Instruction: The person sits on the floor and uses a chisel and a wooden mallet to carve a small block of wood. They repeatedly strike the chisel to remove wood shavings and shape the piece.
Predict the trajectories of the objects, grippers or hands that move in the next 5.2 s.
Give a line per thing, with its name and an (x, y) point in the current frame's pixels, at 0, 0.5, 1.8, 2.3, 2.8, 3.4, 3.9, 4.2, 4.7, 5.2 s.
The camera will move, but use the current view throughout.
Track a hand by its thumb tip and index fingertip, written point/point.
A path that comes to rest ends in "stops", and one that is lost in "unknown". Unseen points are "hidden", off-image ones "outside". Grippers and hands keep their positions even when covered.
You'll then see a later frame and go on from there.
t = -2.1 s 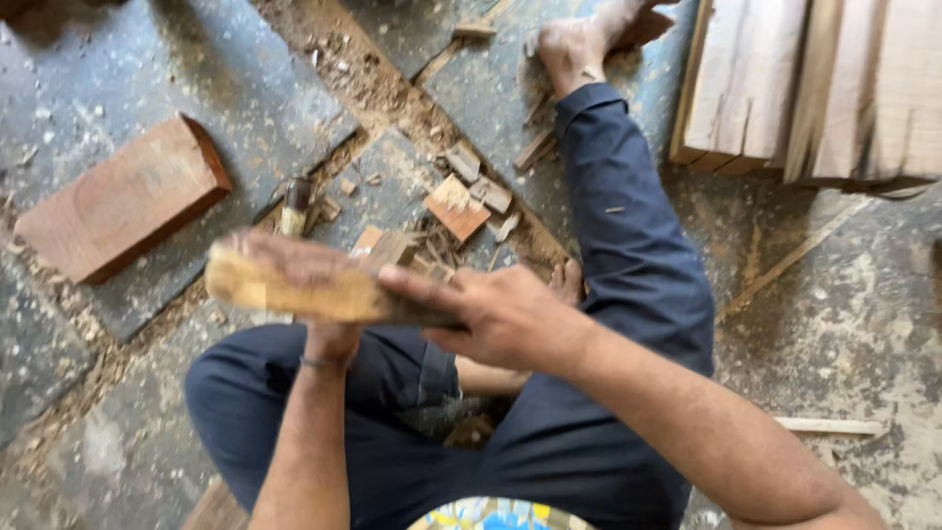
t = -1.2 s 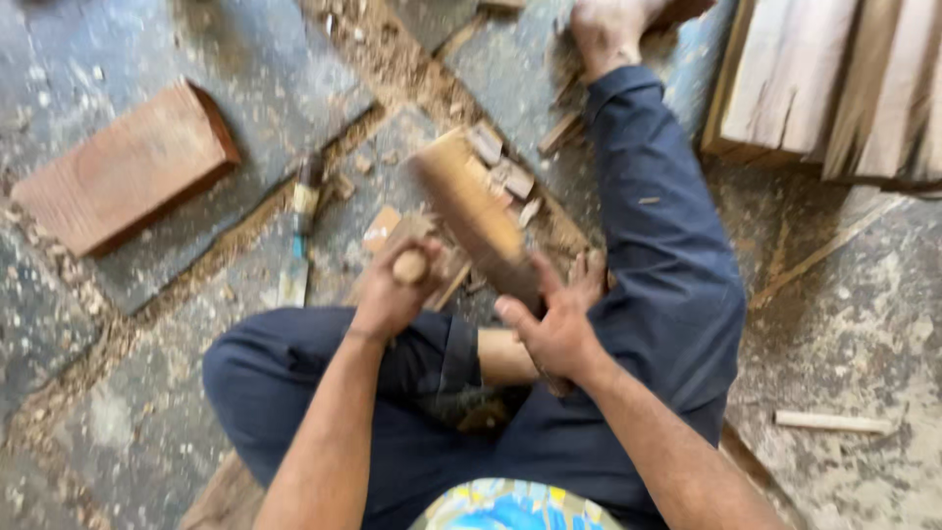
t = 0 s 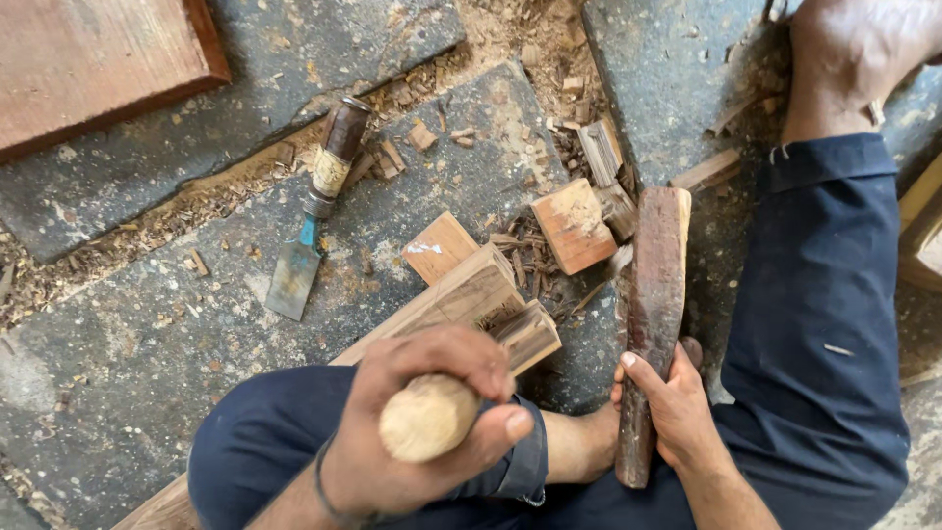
wooden club mallet: (652, 327) (780, 392) outside outside outside (612, 417) (613, 417) (596, 423) (609, 436) (596, 424)
narrow chisel with pale wooden handle: (430, 417) (466, 342) (459, 321) (463, 339) (468, 357) (418, 336) (455, 373) (445, 362) (419, 290) (386, 262)
left hand: (517, 415)/(490, 387) (524, 385)/(510, 377) (509, 348)/(509, 308) (496, 295)/(490, 264) (491, 331)/(480, 320) (500, 349)/(457, 335) (521, 407)/(500, 379) (510, 386)/(495, 365) (567, 329)/(558, 264) (493, 276)/(483, 244)
right hand: (629, 358)/(635, 352) outside/(769, 456) outside outside outside (605, 435)/(600, 420) (609, 445)/(596, 426) (589, 444)/(583, 417) (594, 453)/(600, 406) (583, 444)/(591, 408)

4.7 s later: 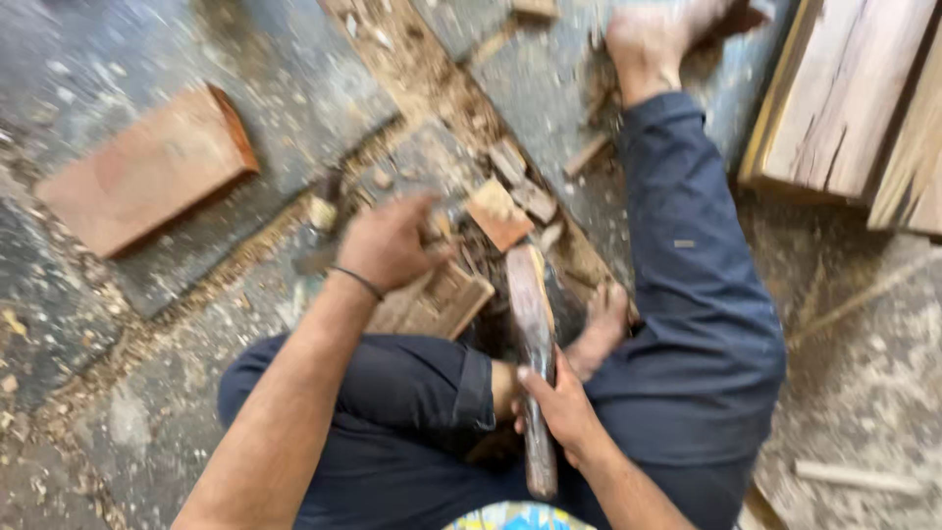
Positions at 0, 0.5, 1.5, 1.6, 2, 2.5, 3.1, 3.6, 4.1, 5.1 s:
wooden club mallet: (534, 358) (530, 357) (580, 332) (586, 330) (565, 332) (575, 346) (559, 349) (514, 189) (309, 255) (559, 210)
narrow chisel with pale wooden handle: (353, 250) (350, 274) (212, 284) stops
wide chisel with dark handle and teal neck: (319, 221) (319, 221) (307, 202) (304, 209) (79, 213) (276, 223) (350, 238) (366, 262) (393, 275) (419, 272)
left hand: (454, 253)/(436, 210) (428, 260)/(417, 239) (323, 224)/(294, 198) (321, 224)/(293, 198) (126, 194)/(97, 176) (307, 233)/(304, 204) (380, 254)/(371, 230) (405, 269)/(396, 243) (426, 284)/(415, 260) (457, 305)/(452, 274)
right hand: (519, 368)/(527, 340) (519, 373)/(528, 351) (567, 364)/(575, 355) (570, 368)/(575, 358) (553, 362)/(559, 355) (560, 366)/(564, 368) (555, 358)/(561, 360) (525, 368)/(561, 273) (395, 338)/(384, 171) (490, 358)/(492, 220)

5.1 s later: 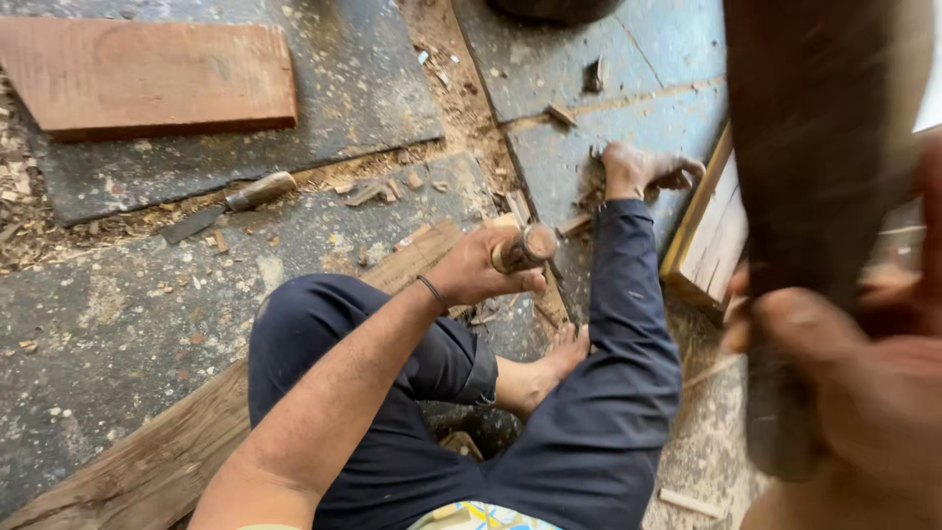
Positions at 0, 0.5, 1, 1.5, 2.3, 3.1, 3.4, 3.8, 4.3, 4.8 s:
wooden club mallet: (810, 191) (719, 248) (789, 320) (541, 253) (525, 362) (483, 409) stops
wide chisel with dark handle and teal neck: (520, 250) (550, 278) (566, 262) (510, 270) (499, 248) (492, 251) (545, 223) (532, 217) stops
long wooden beam with notched end: (221, 420) (221, 420) (221, 420) (221, 420) (221, 420) (221, 420) (221, 420) (354, 266) (389, 302) (373, 282)
left hand: (542, 287)/(530, 265) (554, 309)/(562, 260) (563, 295)/(567, 261) (530, 293)/(549, 244) (524, 264)/(517, 252) (396, 250)/(371, 193) (182, 416)/(153, 340) (188, 387)/(186, 335) (189, 455)/(200, 369) (177, 414)/(164, 333)
right hand: (640, 307)/(672, 210) (675, 365)/(680, 304) (783, 355)/(731, 357) (584, 344)/(608, 268) (524, 387)/(542, 362) (507, 298)/(523, 268) (538, 250)/(565, 232) (433, 243)/(439, 234) (436, 288)/(449, 304) (423, 252)/(439, 230)

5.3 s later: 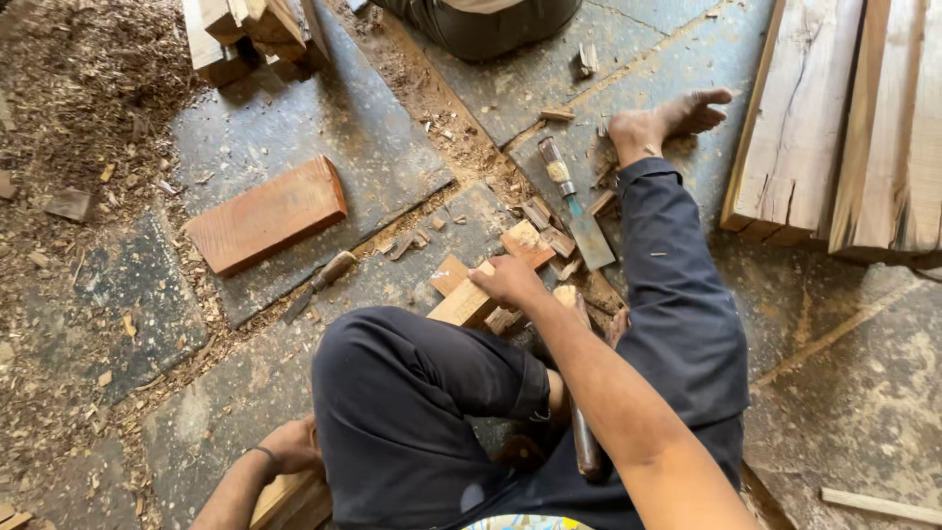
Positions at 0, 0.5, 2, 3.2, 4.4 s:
wooden club mallet: (580, 405) (580, 405) (580, 405) (596, 372) (596, 363)
narrow chisel with pale wooden handle: (319, 284) (319, 284) (335, 288) (423, 245) (429, 260)
long wooden beam with notched end: (449, 314) (432, 339) (292, 516) stops
left hand: (330, 468)/(330, 432) (335, 417)/(323, 407) (338, 302)/(330, 272) (456, 221)/(424, 202) (444, 247)/(430, 230)
right hand: (474, 275)/(494, 266) (493, 334)/(495, 289) (579, 254)/(589, 226) (575, 367)/(598, 304) (588, 302)/(604, 270)

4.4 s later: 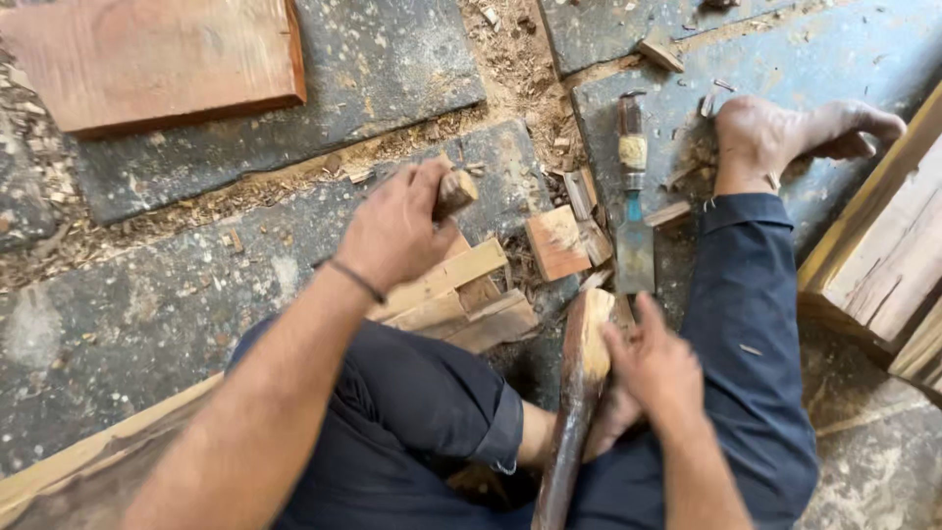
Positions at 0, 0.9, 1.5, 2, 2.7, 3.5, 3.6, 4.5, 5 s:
wooden club mallet: (571, 409) (571, 409) (571, 409) (571, 409) (597, 401) (616, 436) (651, 449) outside outside
narrow chisel with pale wooden handle: (419, 211) (353, 208) (344, 297) stops
wide chisel with dark handle and teal neck: (633, 194) (604, 196) (564, 185) (420, 287) (453, 241) (418, 291) (446, 276) (517, 317) (553, 328)
left hand: (447, 207)/(433, 168) (371, 213)/(388, 177) (545, 197)/(484, 113) (486, 325)/(455, 282) (531, 300)/(506, 289) (492, 344)/(474, 325) (528, 337)/(507, 325) (575, 403)/(559, 351) (586, 401)/(567, 378)
right hand: (602, 315)/(638, 278) (617, 252)/(648, 232) (596, 284)/(589, 265) (567, 471)/(614, 415) (543, 509)/(610, 439) outside/(585, 473) outside/(612, 508) outside outside

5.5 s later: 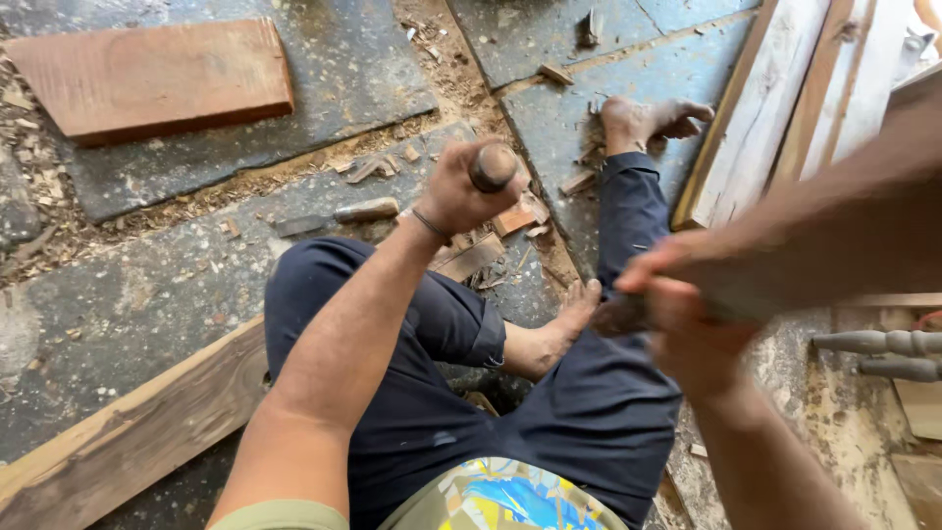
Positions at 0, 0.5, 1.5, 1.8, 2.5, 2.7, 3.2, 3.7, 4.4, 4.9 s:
wooden club mallet: (802, 250) (529, 197) (582, 204) (658, 145) (502, 86) (568, 45) (572, 133) (572, 140) (668, 39) (598, 73)
wide chisel with dark handle and teal neck: (493, 168) (476, 181) (439, 208) (444, 160) hidden hidden hidden hidden (444, 186) hidden
left hand: (521, 180)/(511, 163) (517, 196)/(517, 173) (485, 191)/(473, 175) (481, 163)/(469, 153) (461, 203)/(452, 179) (456, 204)/(447, 180) (469, 214)/(460, 188) (499, 189)/(490, 155) (477, 198)/(465, 176) (441, 192)/(445, 171)
right hand: (587, 285)/(626, 231) (554, 249)/(570, 151) (577, 285)/(622, 206) (616, 284)/(710, 186) (536, 278)/(558, 159) (582, 291)/(641, 167) (542, 280)/(560, 157) (551, 263)/(567, 155) (586, 224)/(585, 114) (543, 194)/(540, 101)

